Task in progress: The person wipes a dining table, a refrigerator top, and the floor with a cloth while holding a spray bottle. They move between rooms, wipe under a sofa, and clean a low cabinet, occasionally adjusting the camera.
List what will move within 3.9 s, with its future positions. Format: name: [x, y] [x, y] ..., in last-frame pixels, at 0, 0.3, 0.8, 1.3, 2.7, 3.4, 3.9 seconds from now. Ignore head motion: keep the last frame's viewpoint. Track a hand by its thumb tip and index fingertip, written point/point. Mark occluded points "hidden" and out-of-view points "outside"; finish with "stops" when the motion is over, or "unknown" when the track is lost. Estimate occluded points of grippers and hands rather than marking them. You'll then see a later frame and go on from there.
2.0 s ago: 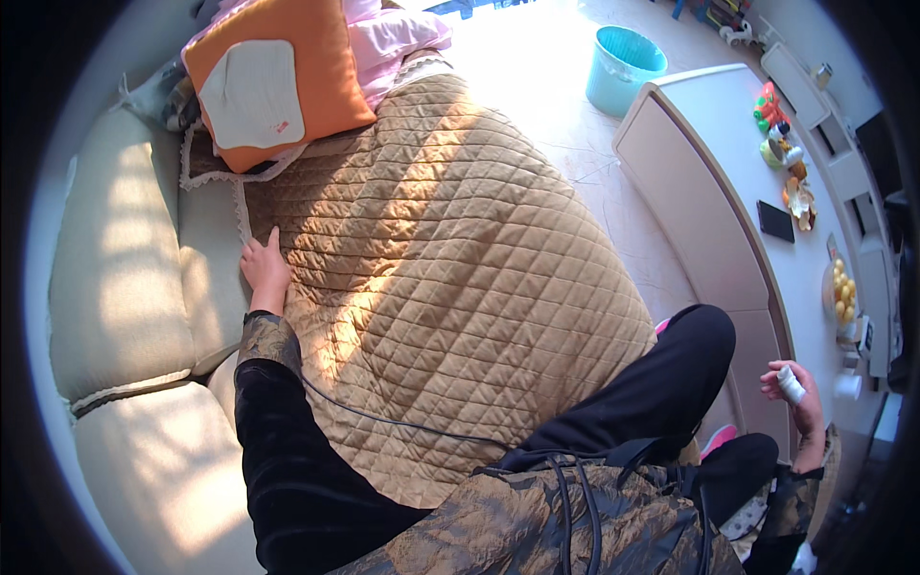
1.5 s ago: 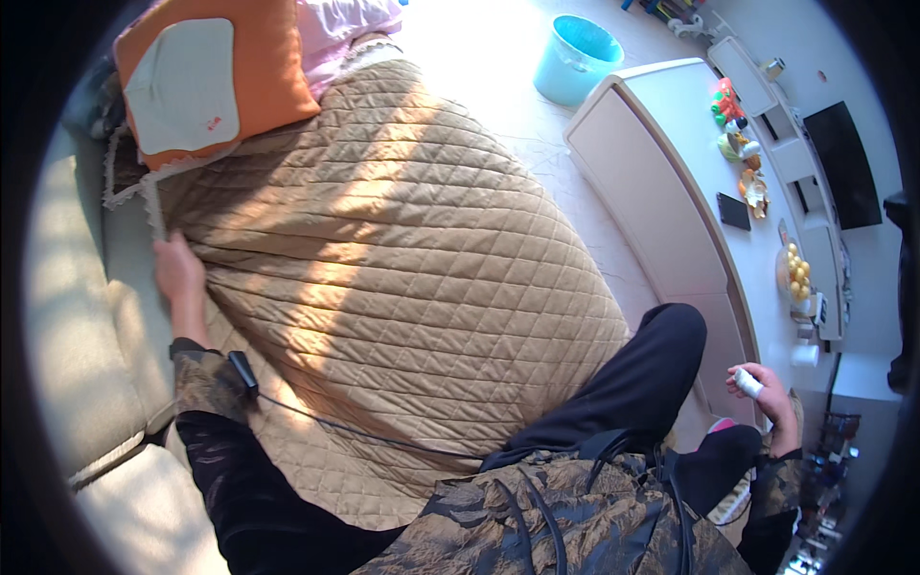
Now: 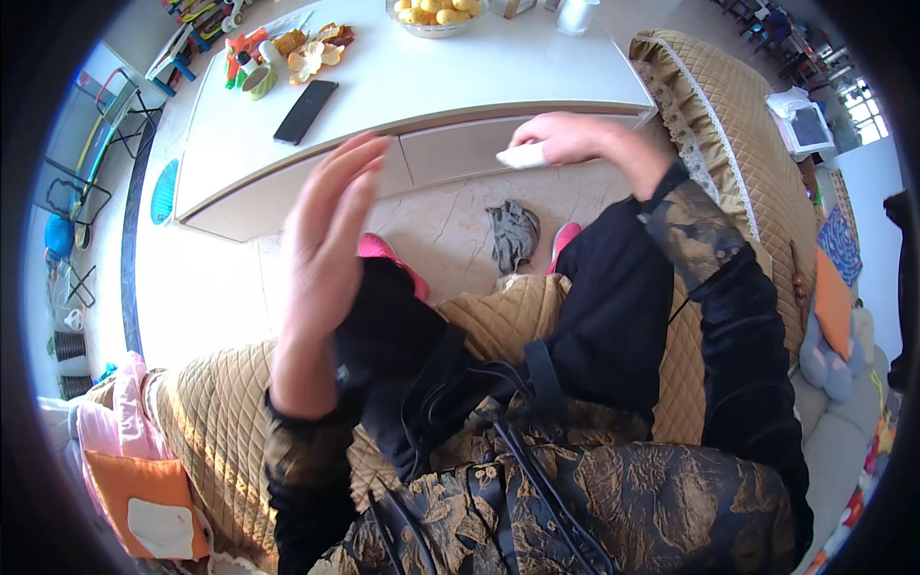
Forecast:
grey cloth: [513, 234] [513, 234] [513, 232] [494, 257] [523, 70] [546, 68] [546, 66]
black smartphone: [305, 111] [305, 111] [305, 111] [305, 111] [312, 110] [303, 119] [276, 135]
left hand: [351, 185]/[368, 150] [432, 157]/[437, 157] [464, 209]/[462, 177] [468, 221]/[464, 190] [316, 131]/[286, 116] [309, 133]/[282, 122] [283, 150]/[257, 141]
right hand: [536, 160]/[516, 156] [499, 208]/[498, 202] [488, 243]/[513, 234] [487, 273]/[483, 267] [542, 74]/[544, 73] [522, 102]/[525, 91] [520, 101]/[525, 90]

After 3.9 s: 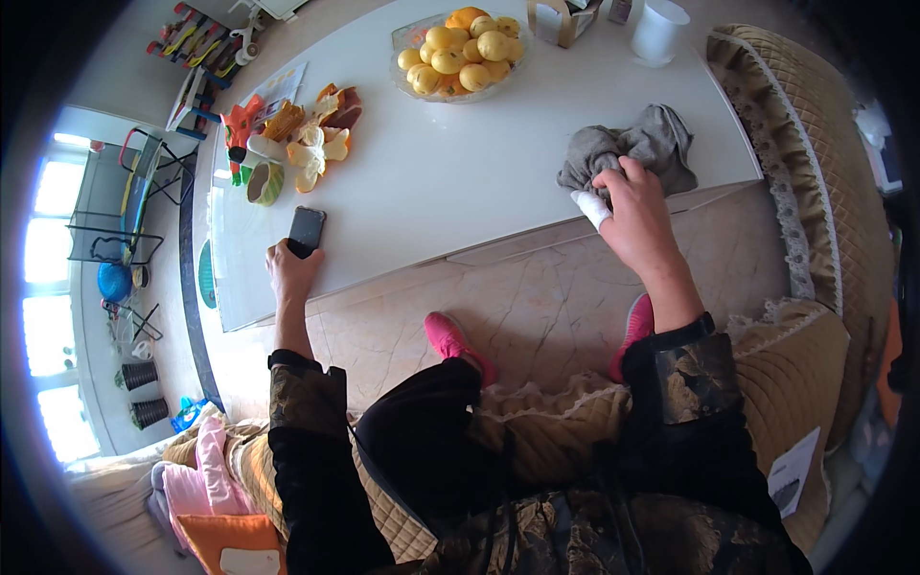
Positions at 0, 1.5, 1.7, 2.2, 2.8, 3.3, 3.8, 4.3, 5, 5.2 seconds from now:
grey cloth: [630, 149] [368, 231] [402, 199] [539, 189] [685, 152] [590, 200] [500, 271] [714, 228] [718, 220] [717, 220]
black smartphone: [305, 231] [282, 267] stops
left hand: [317, 254]/[286, 242] [394, 289]/[395, 275] [429, 294]/[427, 277] [456, 282]/[452, 263] [427, 297]/[474, 246] [331, 513]/[456, 549] [384, 504]/[473, 551] [502, 452]/[576, 469] [525, 374]/[595, 397] [516, 383]/[586, 413]
right hand: [595, 198]/[601, 184] [369, 208]/[382, 188] [387, 148]/[401, 126] [552, 150]/[541, 127] [718, 124]/[717, 111] [627, 154]/[622, 130] [526, 278]/[519, 261] [740, 209]/[731, 207] [727, 194]/[741, 179] [729, 207]/[738, 179]

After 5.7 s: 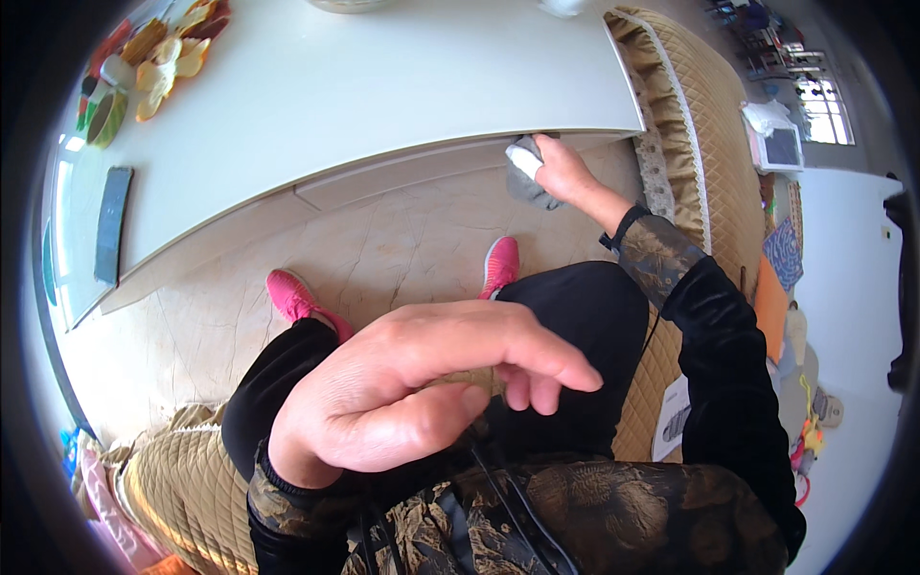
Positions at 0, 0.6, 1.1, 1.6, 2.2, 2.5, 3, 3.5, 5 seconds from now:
grey cloth: [526, 177] [324, 205] [290, 235] [234, 220] [282, 215] [320, 216] [431, 225] [399, 234] [399, 114]
left hand: [474, 413]/[570, 379] [427, 489]/[535, 478] [399, 502]/[519, 500] [341, 472]/[469, 469] [220, 450]/[276, 463] [267, 394]/[359, 370] [354, 229]/[331, 193] [400, 231]/[379, 213] [406, 146]/[370, 112]
right hand: [532, 158]/[528, 147] [327, 206]/[333, 190] [282, 218]/[289, 198] [213, 264]/[210, 226] [274, 247]/[284, 231] [419, 220]/[408, 223] [511, 147]/[427, 170] [527, 162]/[466, 159] [613, 144]/[525, 141]

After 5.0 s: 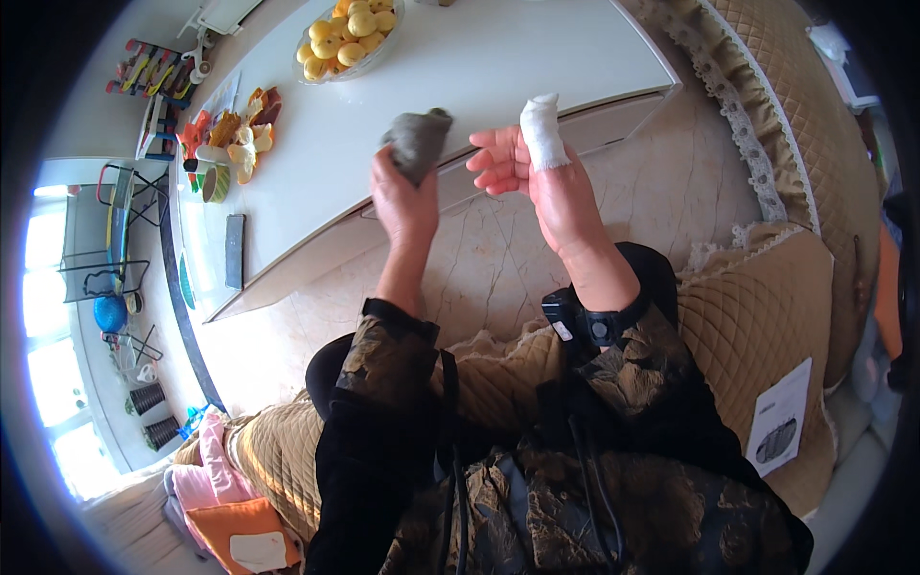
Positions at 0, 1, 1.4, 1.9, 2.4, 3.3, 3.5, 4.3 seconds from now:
grey cloth: [417, 142] [475, 193] [477, 217] [563, 184] [600, 167] [535, 211] [554, 183] [555, 196]
left hand: [431, 166]/[393, 148] [462, 225]/[448, 216] [468, 220]/[465, 218] [555, 165]/[550, 168] [586, 158]/[590, 156] [526, 194]/[529, 189] [539, 174]/[541, 171] [553, 184]/[541, 156]
right hand: [542, 115]/[478, 142] [537, 133]/[501, 147] [573, 115]/[514, 153] [641, 147]/[613, 148] [641, 144]/[627, 140] [607, 141]/[579, 142] stops

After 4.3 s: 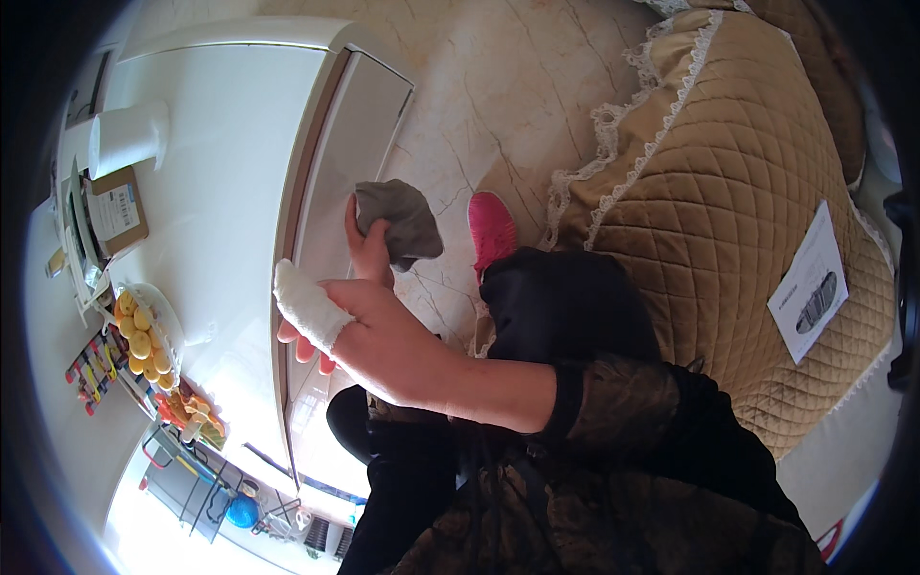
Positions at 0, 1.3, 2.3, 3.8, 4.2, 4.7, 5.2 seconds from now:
grey cloth: [400, 221] [413, 191] [395, 177] [417, 172] [423, 176] [419, 176] [418, 182]
left hand: [385, 220]/[355, 196] [411, 202]/[361, 173] [351, 175]/[360, 171] [413, 170]/[375, 124] [413, 169]/[380, 124] [412, 169]/[381, 124] [411, 173]/[382, 136]
right hand: [308, 328]/[291, 340] [299, 330]/[295, 343] [304, 334]/[290, 334] [290, 314]/[285, 314] [284, 301]/[290, 316] [284, 297]/[288, 312] [288, 305]/[287, 311]

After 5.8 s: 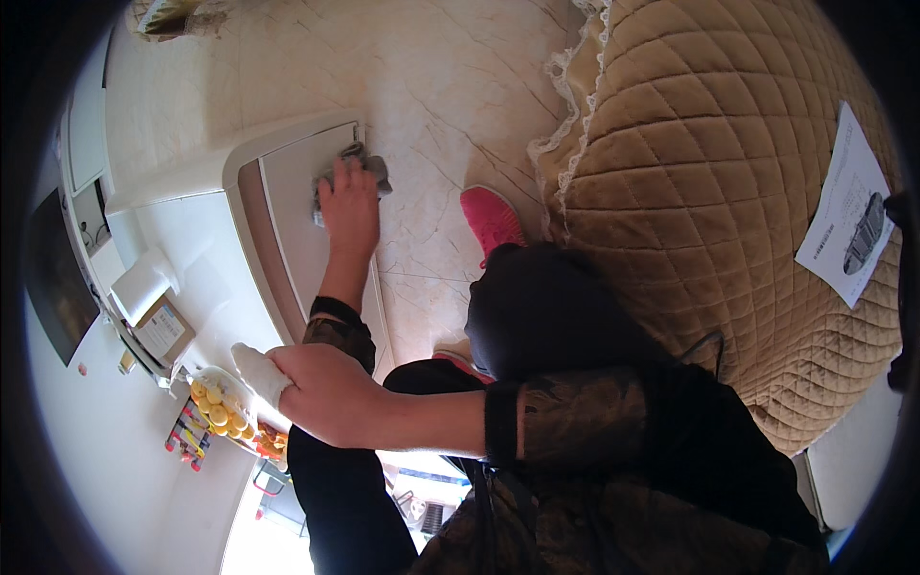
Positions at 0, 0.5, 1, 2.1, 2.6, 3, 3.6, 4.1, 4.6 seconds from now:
grey cloth: [365, 174] [371, 212] [376, 204] stops
left hand: [359, 190]/[357, 174] [362, 222]/[355, 211] [359, 205]/[349, 189] [359, 204]/[348, 188] [356, 204]/[346, 186] [357, 201]/[346, 182] stops
right hand: [278, 385]/[273, 381] [277, 363]/[272, 362] [280, 359]/[275, 357] [280, 361]/[276, 360] [276, 359]/[274, 358] stops

